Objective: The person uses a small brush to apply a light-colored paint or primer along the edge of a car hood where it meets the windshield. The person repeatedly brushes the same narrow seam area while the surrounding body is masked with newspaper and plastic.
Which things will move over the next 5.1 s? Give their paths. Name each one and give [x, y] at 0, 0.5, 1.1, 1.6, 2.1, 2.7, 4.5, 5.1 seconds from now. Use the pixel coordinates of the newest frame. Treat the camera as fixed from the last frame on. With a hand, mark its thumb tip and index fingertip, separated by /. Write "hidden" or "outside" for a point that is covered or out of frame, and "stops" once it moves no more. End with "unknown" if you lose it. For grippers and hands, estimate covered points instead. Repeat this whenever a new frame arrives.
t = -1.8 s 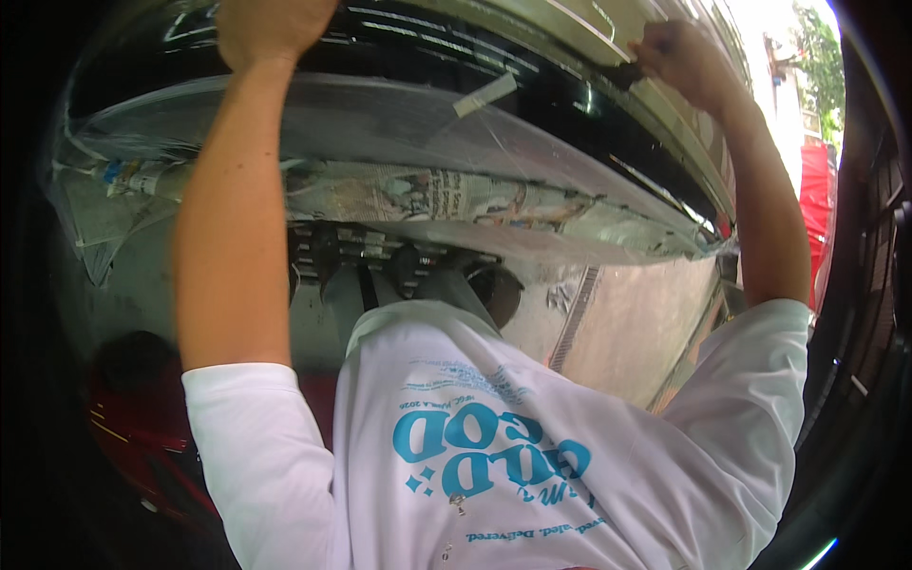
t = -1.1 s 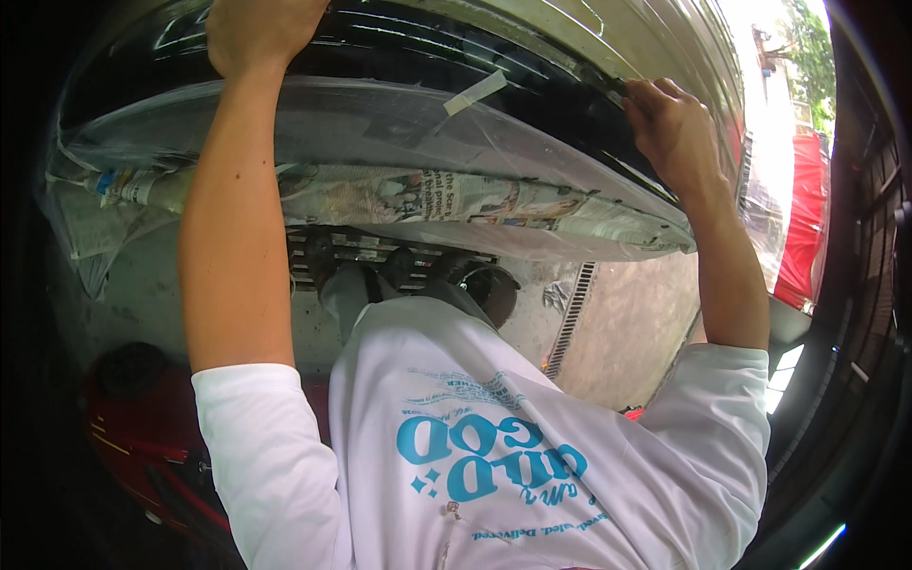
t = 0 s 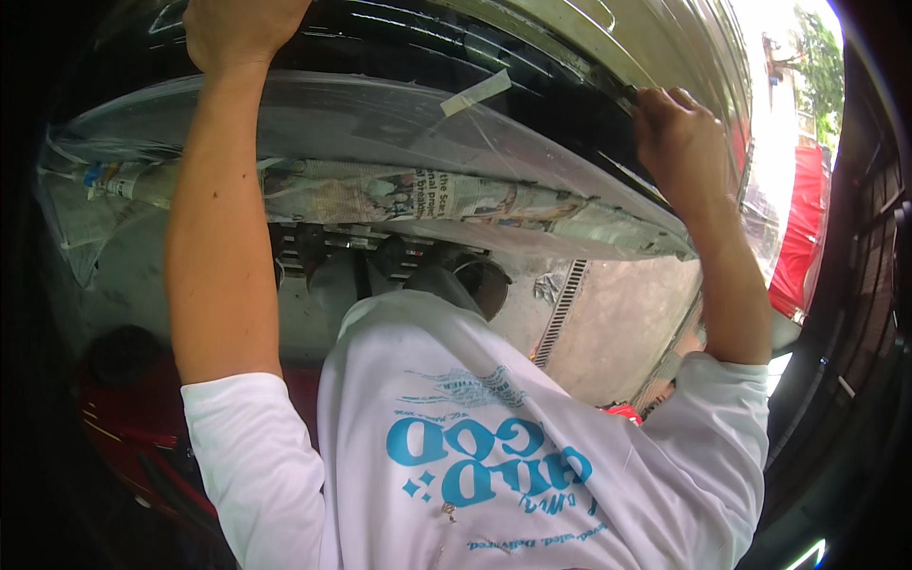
metal scraper with yellowish handle: [634, 97] [643, 96] [638, 87] [633, 90] [637, 77] [634, 89] [633, 79] [630, 64]
right hand: [641, 109]/[644, 99] [651, 109]/[651, 98] [647, 100]/[647, 86] [637, 102]/[642, 97] [646, 78]/[645, 70] [639, 102]/[646, 99] [641, 81]/[645, 76] [637, 65]/[638, 57]

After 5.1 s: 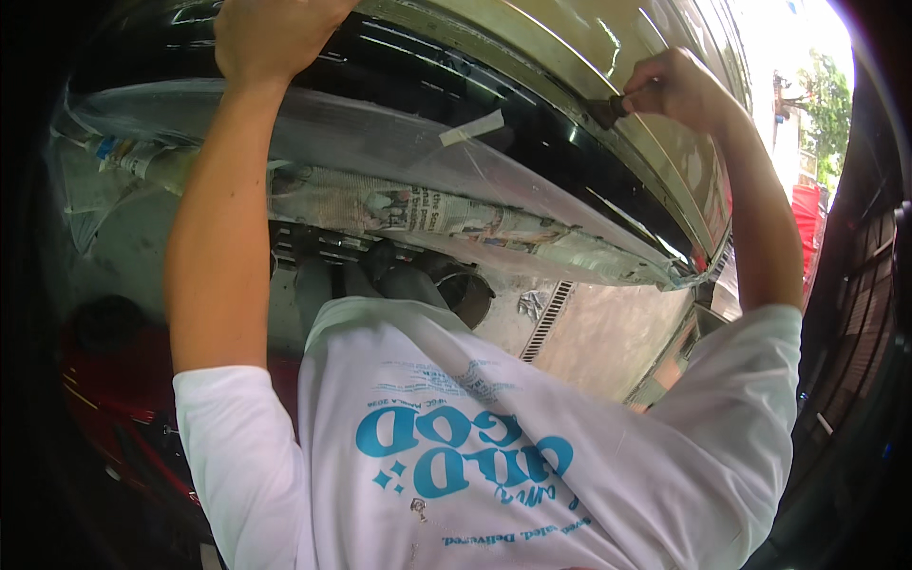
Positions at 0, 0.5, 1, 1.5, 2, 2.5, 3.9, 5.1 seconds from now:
metal scraper with yellowish handle: [621, 104] [616, 115] [621, 107] [617, 108] [625, 108] [621, 109] [616, 107] [604, 89]
left hand: outside outside outside outside outside outside outside outside/[294, 1]
right hand: [628, 105]/[631, 97] [621, 126]/[627, 119] [632, 106]/[635, 101] [624, 113]/[629, 108] [632, 114]/[636, 106] [629, 107]/[637, 107] [623, 113]/[633, 107] [616, 85]/[618, 83]

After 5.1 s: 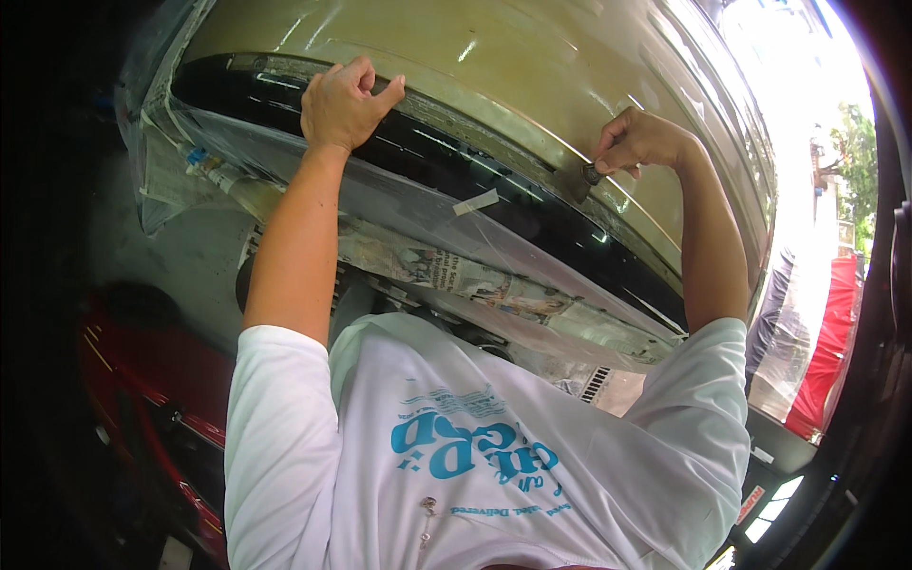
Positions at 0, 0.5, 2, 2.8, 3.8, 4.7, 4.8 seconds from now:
metal scraper with yellowish handle: [594, 172] [674, 251] [449, 334] [419, 284] [507, 319] [525, 371] [529, 370]
left hand: [403, 81]/[362, 91] [401, 76]/[371, 86] [428, 250]/[430, 252] [174, 289]/[182, 298] [326, 71]/[323, 44] [381, 73]/[371, 64] [383, 66]/[369, 64]
right hand: [602, 169]/[608, 167] [684, 265]/[675, 252] [459, 341]/[454, 331] [437, 293]/[428, 284] [522, 341]/[522, 317] [535, 391]/[532, 371] [539, 390]/[536, 372]

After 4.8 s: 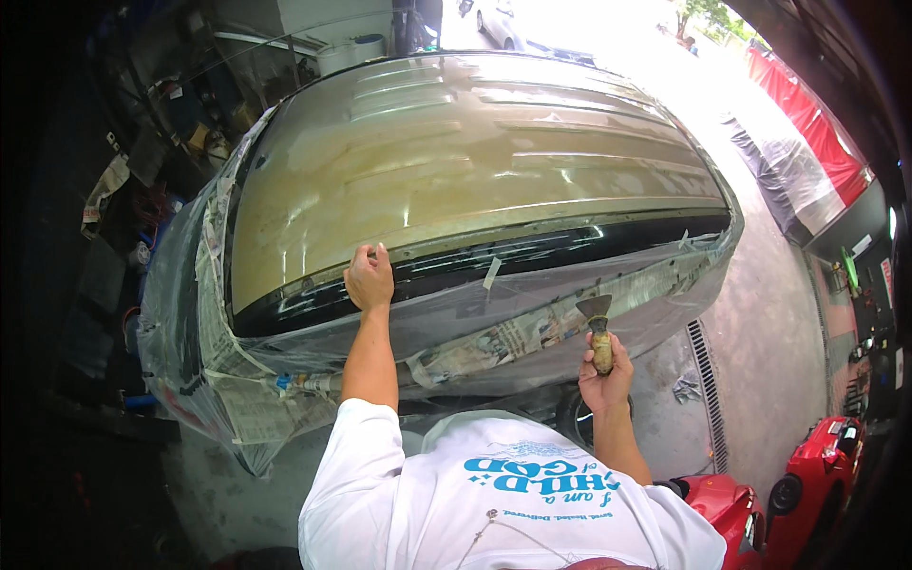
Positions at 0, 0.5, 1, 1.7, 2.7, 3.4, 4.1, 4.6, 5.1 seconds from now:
metal scraper with yellowish handle: [600, 333] [624, 327] [620, 318] [609, 261] [553, 221] stops
left hand: [382, 248]/[372, 253] [379, 251]/[368, 255] [364, 261]/[353, 260] [368, 256]/[358, 261] [371, 256]/[364, 258] [372, 253]/[365, 258] stops
right hand: [616, 338]/[604, 331] [635, 331]/[625, 328] [630, 319]/[620, 318] [606, 266]/[606, 250] [556, 227]/[559, 221] [558, 228]/[561, 223] [555, 223]/[559, 217] [557, 226]/[562, 221] [553, 217]/[557, 212]

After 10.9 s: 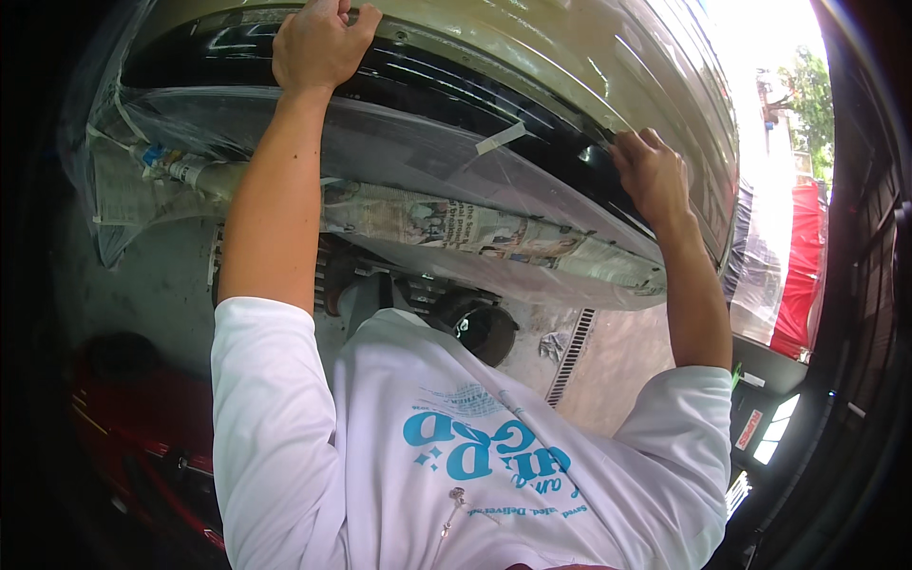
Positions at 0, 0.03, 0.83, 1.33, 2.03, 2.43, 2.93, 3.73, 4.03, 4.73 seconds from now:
right hand: [612, 150]/[621, 147] [611, 150]/[620, 148] [606, 142]/[615, 136] [609, 142]/[618, 138] [611, 139]/[619, 135] [611, 144]/[618, 139] [611, 132]/[618, 127] [619, 127]/[625, 126] [613, 143]/[621, 139] [613, 138]/[621, 132]

